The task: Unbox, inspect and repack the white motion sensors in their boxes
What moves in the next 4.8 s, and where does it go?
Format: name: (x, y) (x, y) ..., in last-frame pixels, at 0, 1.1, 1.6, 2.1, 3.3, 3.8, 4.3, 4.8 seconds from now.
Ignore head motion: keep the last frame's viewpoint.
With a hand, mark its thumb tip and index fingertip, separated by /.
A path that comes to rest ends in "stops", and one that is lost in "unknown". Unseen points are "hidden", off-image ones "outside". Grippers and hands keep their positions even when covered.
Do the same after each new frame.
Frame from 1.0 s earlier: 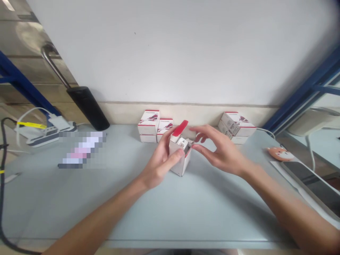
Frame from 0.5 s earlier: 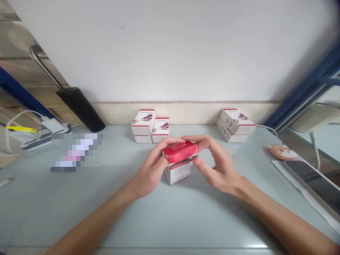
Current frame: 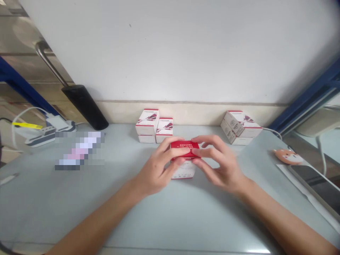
white and red sensor box: (183, 159) (164, 121) stops
white and red sensor box: (242, 124) (242, 124) (240, 122) (197, 130) (192, 145) (186, 144) (186, 144) (187, 141)
white mounting bracket plate: hidden hidden hidden hidden hidden (190, 138) (190, 136) (212, 120)
left hand: (180, 159)/(191, 151) (145, 130)/(139, 121) (152, 138)/(145, 124) (184, 129)/(177, 118) (189, 153)/(194, 136) (183, 148)/(187, 128) (183, 148)/(189, 129) (182, 148)/(187, 126)
right hand: (195, 159)/(192, 155) (163, 131)/(157, 127) (230, 122)/(238, 112) (206, 132)/(203, 123) (210, 136)/(197, 131) (201, 141)/(197, 142) (192, 140)/(189, 135) (214, 125)/(212, 122)

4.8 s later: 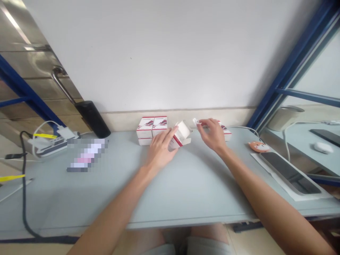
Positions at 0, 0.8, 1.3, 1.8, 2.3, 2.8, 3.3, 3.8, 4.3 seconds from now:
white and red sensor box: (176, 138) (175, 141) (174, 137) (175, 139) (173, 144) (174, 144) (176, 144) (168, 147) (161, 148)
white motion sensor: hidden hidden hidden hidden hidden (185, 138) (187, 133) (197, 134) (184, 140)
clear plastic bag: hidden hidden hidden hidden hidden (188, 137) (189, 131) (199, 132) (186, 135)
white mounting bracket plate: (196, 123) hidden hidden (197, 139) stops
small white mounting piece: hidden hidden (194, 134) (205, 135) hidden hidden hidden hidden hidden
left hand: (175, 146)/(177, 128) (173, 147)/(178, 130) (173, 144)/(174, 126) (172, 144)/(177, 129) (175, 148)/(182, 134) (179, 148)/(178, 133) (178, 150)/(178, 132) (173, 151)/(180, 138) (178, 139)/(186, 140)
right hand: (199, 126)/(198, 125) (181, 147)/(177, 145) (189, 134)/(189, 134) (202, 133)/(199, 134) (186, 144)/(183, 147) (194, 139)/(189, 140) (195, 128)/(193, 132) (205, 124)/(206, 125) (195, 122)/(194, 126)

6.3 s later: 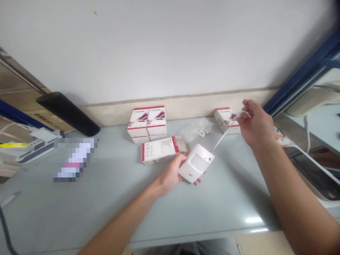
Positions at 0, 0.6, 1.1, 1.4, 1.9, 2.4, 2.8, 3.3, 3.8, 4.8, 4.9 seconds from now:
white motion sensor: (196, 163) (198, 159) (195, 163) (194, 165) (190, 160) (184, 153) (163, 130) (182, 150) (182, 151) (182, 148) (185, 149)
clear plastic bag: (194, 130) (194, 130) (194, 130) (194, 130) (194, 130) (194, 130) (193, 131) (200, 123) (199, 126) (185, 131) (190, 134)
left hand: (188, 154)/(203, 159) (193, 155)/(205, 161) (189, 157)/(203, 161) (186, 158)/(200, 157) (182, 153)/(194, 153) (176, 148)/(186, 142) (157, 133)/(169, 125) (174, 147)/(186, 142) (174, 147)/(185, 142) (171, 145)/(177, 141) (175, 147)/(180, 143)
right hand: (246, 100)/(244, 103) (262, 100)/(259, 104) (256, 103)/(250, 107) (258, 101)/(259, 106) (226, 116)/(231, 120) (200, 133)/(198, 136) (204, 125)/(205, 120) (215, 112)/(214, 114) (213, 113)/(213, 115) (192, 138)/(183, 141) (195, 146)/(185, 144)

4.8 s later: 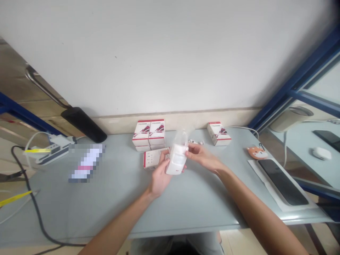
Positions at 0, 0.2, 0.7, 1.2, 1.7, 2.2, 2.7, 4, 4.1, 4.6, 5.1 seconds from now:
white motion sensor: (177, 159) (179, 159) (191, 159) (188, 160) (188, 161) (181, 159) (169, 152) (174, 154) (176, 156) (173, 154) (167, 164)
clear plastic bag: (180, 145) (183, 148) (194, 156) (189, 157) (189, 160) (181, 156) (170, 151) (174, 153) (175, 157) (174, 154) (168, 161)
left hand: (168, 156)/(173, 152) (171, 158)/(175, 154) (187, 170)/(188, 159) (188, 170)/(185, 156) (190, 172)/(187, 161) (186, 170)/(177, 158) (173, 155)/(173, 145) (173, 158)/(168, 149) (172, 152)/(169, 148) (174, 165)/(177, 154) unknown
right hand: (184, 152)/(178, 153) (186, 158)/(180, 155) (195, 170)/(190, 160) (196, 176)/(189, 161) (192, 175)/(185, 167) (186, 175)/(185, 168) (185, 152)/(181, 142) (189, 144)/(191, 149) (189, 144)/(191, 149) (186, 143)/(189, 154) (171, 180)/(174, 157)

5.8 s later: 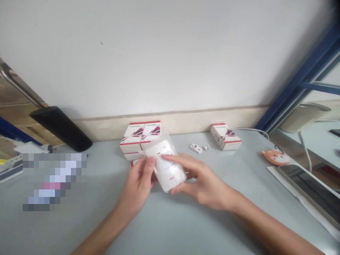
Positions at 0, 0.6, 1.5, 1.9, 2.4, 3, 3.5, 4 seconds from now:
white and red sensor box: (136, 164) (164, 172) (165, 173) (165, 172) (163, 169) (162, 171) (158, 165) (165, 178)
white motion sensor: (166, 166) (186, 150) (185, 153) (184, 153) (181, 154) (173, 150) (169, 150) (166, 165)
clear plastic bag: (165, 162) (186, 147) (185, 150) (184, 148) (183, 149) (177, 145) (169, 145) (167, 164)
left hand: (154, 156)/(159, 161) (166, 179)/(169, 163) (171, 177)/(175, 168) (173, 179)/(174, 167) (171, 176)/(169, 165) (169, 171)/(162, 159) (168, 172)/(160, 159) (175, 184)/(165, 165)
right hand: (171, 193)/(163, 157) (182, 163)/(182, 140) (181, 168)/(188, 149) (185, 168)/(182, 141) (186, 156)/(182, 145) (189, 162)/(178, 147) (192, 156)/(178, 156) (176, 196)/(167, 184)

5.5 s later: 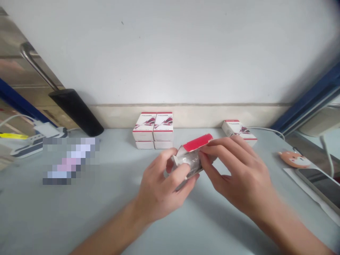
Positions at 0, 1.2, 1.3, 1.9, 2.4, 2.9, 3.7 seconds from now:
white and red sensor box: (187, 164) (182, 162) (182, 163) (182, 163) (186, 159) (186, 159) (180, 149)
left hand: (189, 171)/(189, 170) (183, 165)/(172, 150) (184, 166)/(172, 151) (181, 162)/(166, 138) (179, 162)/(181, 150) (182, 165)/(178, 145) (167, 149)/(160, 143)
right hand: (206, 154)/(202, 156) (199, 150)/(187, 151) (195, 147)/(185, 152) (193, 145)/(182, 141) (192, 160)/(187, 150) (200, 159)/(199, 148) (184, 172)/(187, 138)

